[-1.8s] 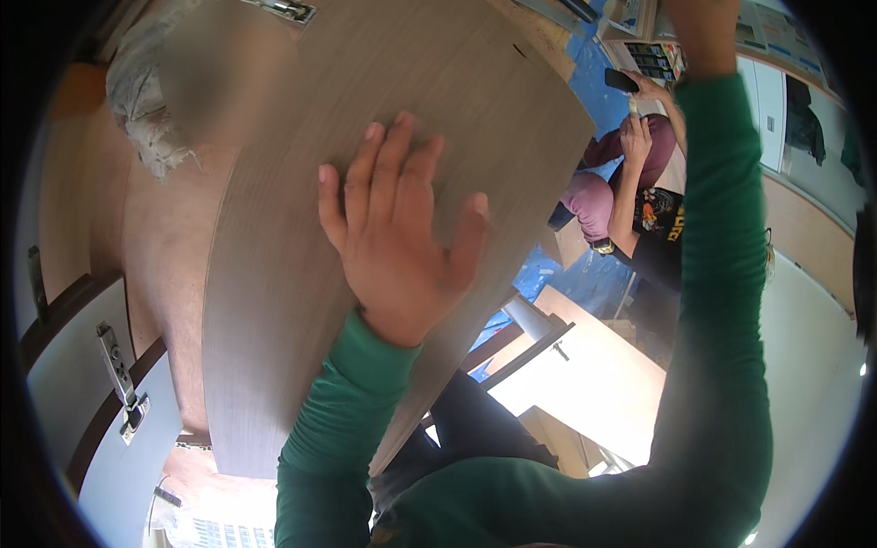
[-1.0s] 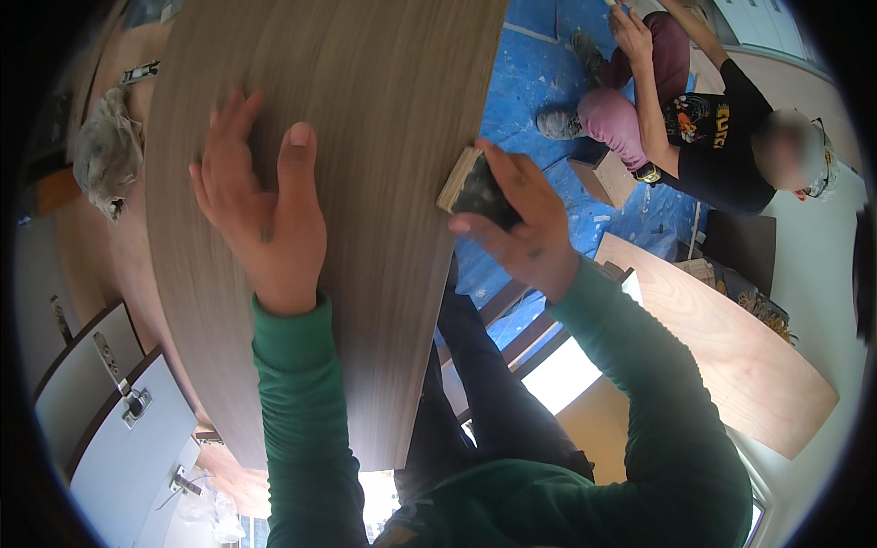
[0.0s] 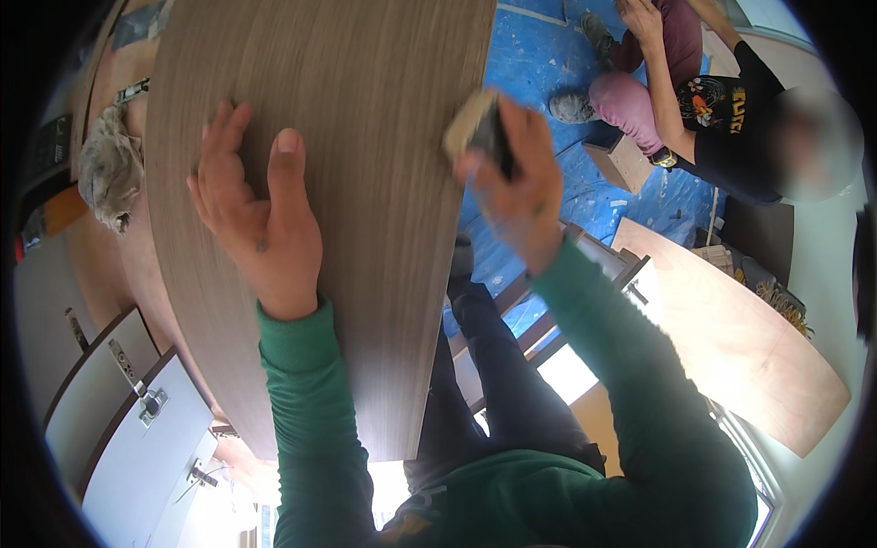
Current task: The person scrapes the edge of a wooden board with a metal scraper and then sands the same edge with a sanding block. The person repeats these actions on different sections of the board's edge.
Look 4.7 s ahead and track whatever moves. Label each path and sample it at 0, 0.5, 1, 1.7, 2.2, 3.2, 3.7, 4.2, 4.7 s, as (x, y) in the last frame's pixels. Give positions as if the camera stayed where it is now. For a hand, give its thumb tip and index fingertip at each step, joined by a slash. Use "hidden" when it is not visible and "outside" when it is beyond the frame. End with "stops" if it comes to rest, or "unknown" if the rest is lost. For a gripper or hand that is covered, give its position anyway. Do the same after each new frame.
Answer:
brown wood-grain board: (326, 192) (338, 202) (333, 215) (316, 202) (315, 206) (411, 161) (453, 118) (347, 54) (343, 47)
wooden sanding block: (481, 140) (530, 97) (517, 69) (459, 184) (459, 172) (556, 231) (544, 141) (498, 82) (506, 19)
left hand: (290, 135)/(248, 108) (286, 124)/(251, 98) (277, 131)/(244, 108) (285, 135)/(241, 113) (289, 133)/(248, 104) outside outside outside outside
right hand: (447, 170)/(490, 94) outside (457, 105)/(485, 38) (428, 223)/(463, 136) (420, 210)/(464, 127) (563, 181)/(521, 190) (552, 98)/(514, 88) (474, 108)/(504, 40) (484, 41)/outside

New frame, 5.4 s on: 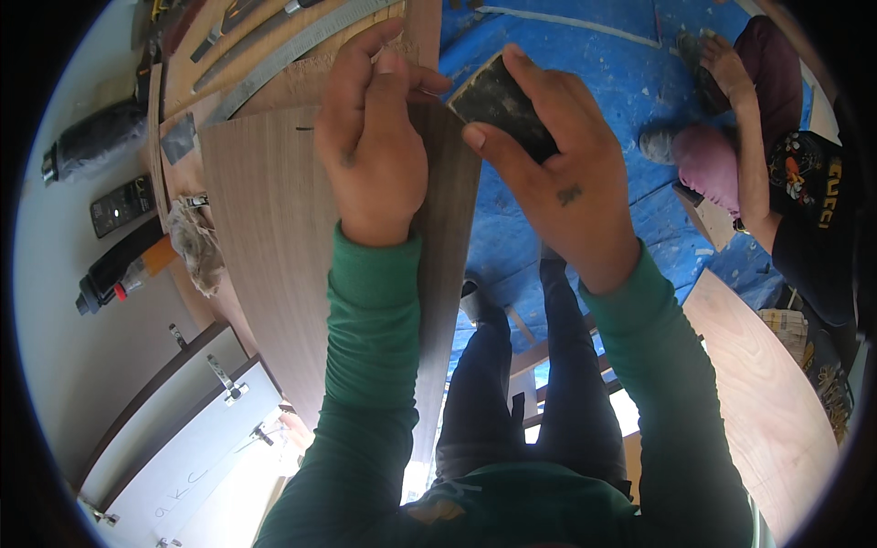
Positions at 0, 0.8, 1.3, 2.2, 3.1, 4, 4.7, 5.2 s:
brown wood-grain board: (318, 253) (328, 250) (325, 247) (339, 255) (343, 241) (315, 270) (310, 275) (305, 263)
wooden sanding block: (503, 112) (550, 161) (484, 92) (526, 172) (449, 93) (559, 185) (489, 250) (480, 251)
left hand: (380, 62)/(399, 23) (462, 91)/(458, 95) (388, 81)/(407, 39) (436, 80)/(435, 97) (404, 70)/(406, 47) (480, 142)/(479, 114) (450, 104)/(452, 84) (446, 103)/(451, 88)
right hand: (479, 148)/(511, 61) (572, 103)/(527, 80) (509, 105)/(486, 74) (534, 131)/(500, 102) (483, 102)/(467, 87) (584, 128)/(554, 103) (469, 269)/(499, 187) (460, 265)/(486, 182)

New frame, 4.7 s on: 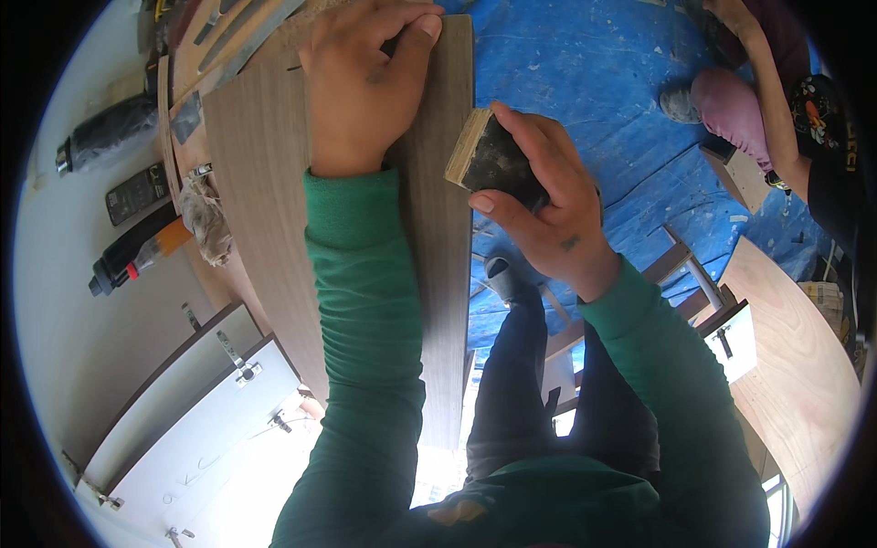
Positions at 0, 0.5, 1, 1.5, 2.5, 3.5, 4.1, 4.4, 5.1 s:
brown wood-grain board: (302, 212) (300, 203) (298, 202) (394, 217) (363, 247) (366, 312) (369, 320) (368, 331) (375, 351)
wooden sanding block: (496, 164) (484, 161) (475, 182) (506, 289) (536, 131) (474, 364) (477, 327) (471, 380) (506, 341)
left hand: (435, 23)/(436, 7) (432, 24)/(436, 13) (421, 23)/(433, 11) (487, 57)/(471, 16) (468, 362)/(487, 337) (465, 407)/(468, 392) (468, 409)/(469, 397) (469, 411)/(470, 398) (443, 460)/(432, 447)
right hand: (476, 189)/(498, 93) (464, 183)/(480, 83) (468, 205)/(478, 111) (500, 316)/(506, 238) (502, 80)/(516, 26) (466, 370)/(478, 333) (469, 347)/(473, 312) (470, 385)/(468, 355) (510, 307)/(482, 266)

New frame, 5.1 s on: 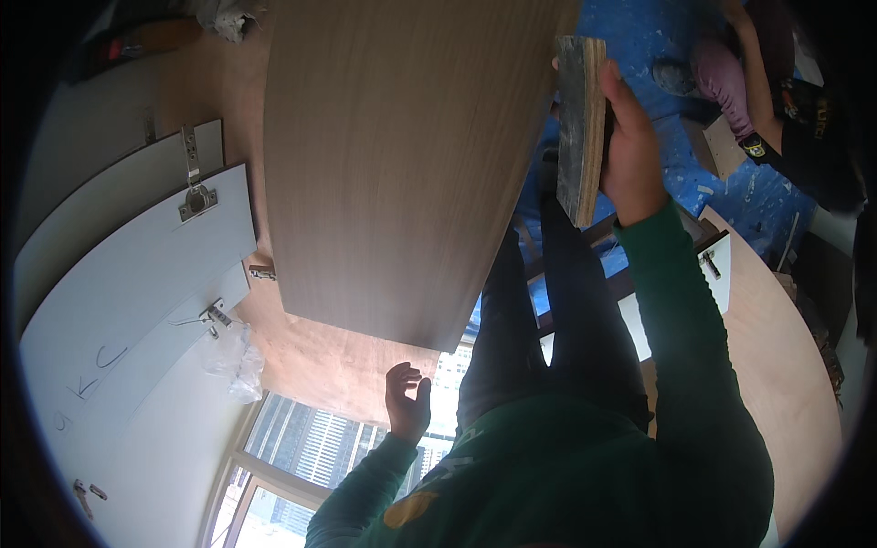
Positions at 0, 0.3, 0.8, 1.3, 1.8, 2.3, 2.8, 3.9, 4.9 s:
brown wood-grain board: (404, 151) (403, 101) (400, 74) (390, 51) (396, 10) (396, 10) (396, 10) (405, 21) (405, 78)
wooden sanding block: (580, 130) (577, 117) (568, 50) outside hidden hidden hidden hidden hidden
left hand: (422, 382)/(408, 364) (392, 343)/(390, 329) (400, 326)/(401, 316) (361, 170)/(341, 149) (339, 17)/(288, 14) (341, 14)/(292, 10) (344, 13)/(295, 9) (342, 16)/(288, 11) (347, 225)/(299, 215)
right hand: (609, 66)/(562, 58) (606, 45)/(554, 49) outside unknown

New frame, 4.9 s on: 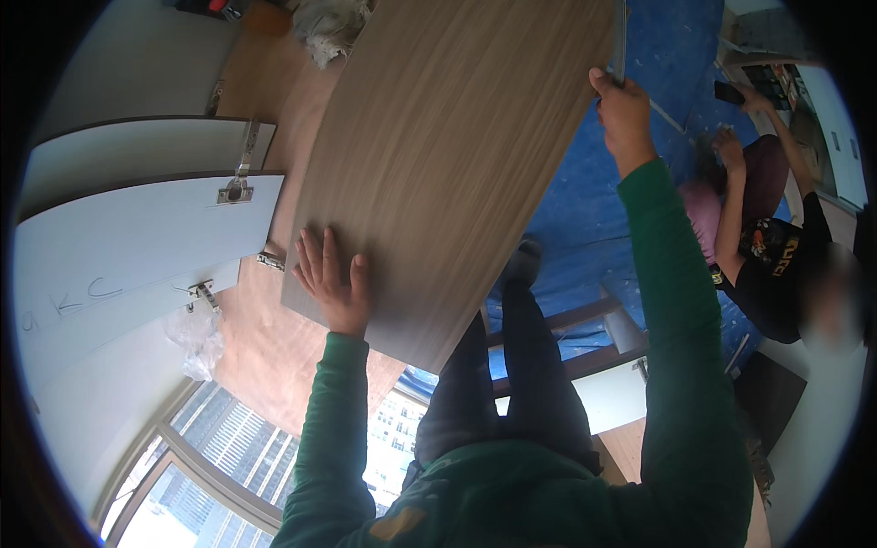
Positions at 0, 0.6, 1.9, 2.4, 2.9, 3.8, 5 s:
brown wood-grain board: (445, 158) (435, 185) (472, 156) (474, 152) (477, 172) (471, 176) (463, 192)
steel ruler scraper: (618, 48) (615, 51) (620, 153) (587, 159) (554, 165) (539, 274) (521, 247)
left hand: (354, 258)/(316, 233) (289, 282)/(285, 277) (417, 125)/(391, 91) (427, 123)/(399, 89) (435, 122)/(408, 87) (432, 123)/(402, 86) (437, 120)/(413, 85)
right hand: (590, 66)/(594, 78) (593, 73)/(593, 75) (618, 138)/(609, 123) (600, 80)/(592, 80) (560, 190)/(558, 185) (539, 294)/(539, 278) (539, 260)/(534, 247)

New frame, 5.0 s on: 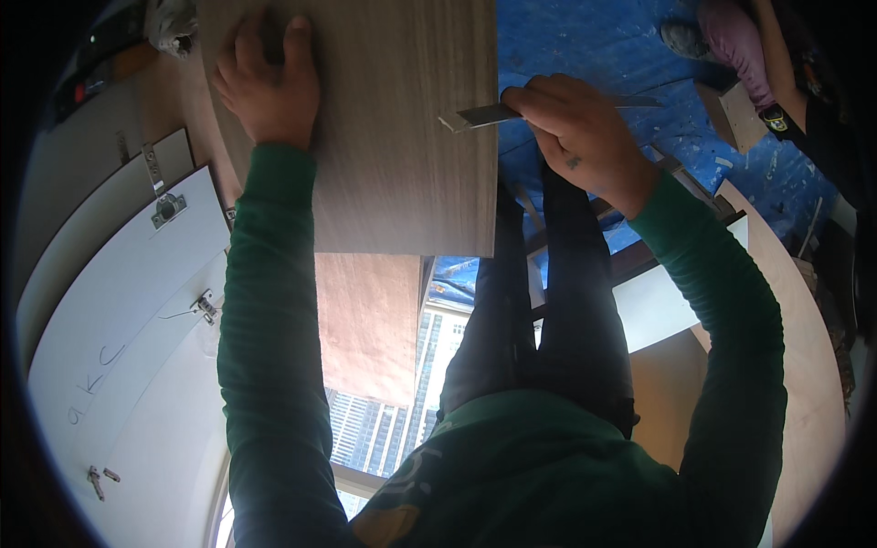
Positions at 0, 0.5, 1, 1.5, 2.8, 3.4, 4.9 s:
brown wood-grain board: (363, 75) (364, 69) (367, 83) (369, 78) (371, 113) (376, 118) (361, 111)
steel ruler scraper: (500, 112) (523, 4) (523, 1) outside (498, 226) hidden (599, 183)
left hand: (302, 21)/(260, 10) (299, 26)/(257, 14) (301, 22)/(261, 9) (306, 19)/(264, 5) (292, 23)/(258, 8) (298, 17)/(261, 6) (459, 297)/(500, 271)
right hand: (530, 121)/(509, 104) (536, 46)/(532, 23) outside (535, 11)/(530, 5) (523, 217)/(507, 208) (527, 29)/(532, 32) (580, 192)/(589, 174)

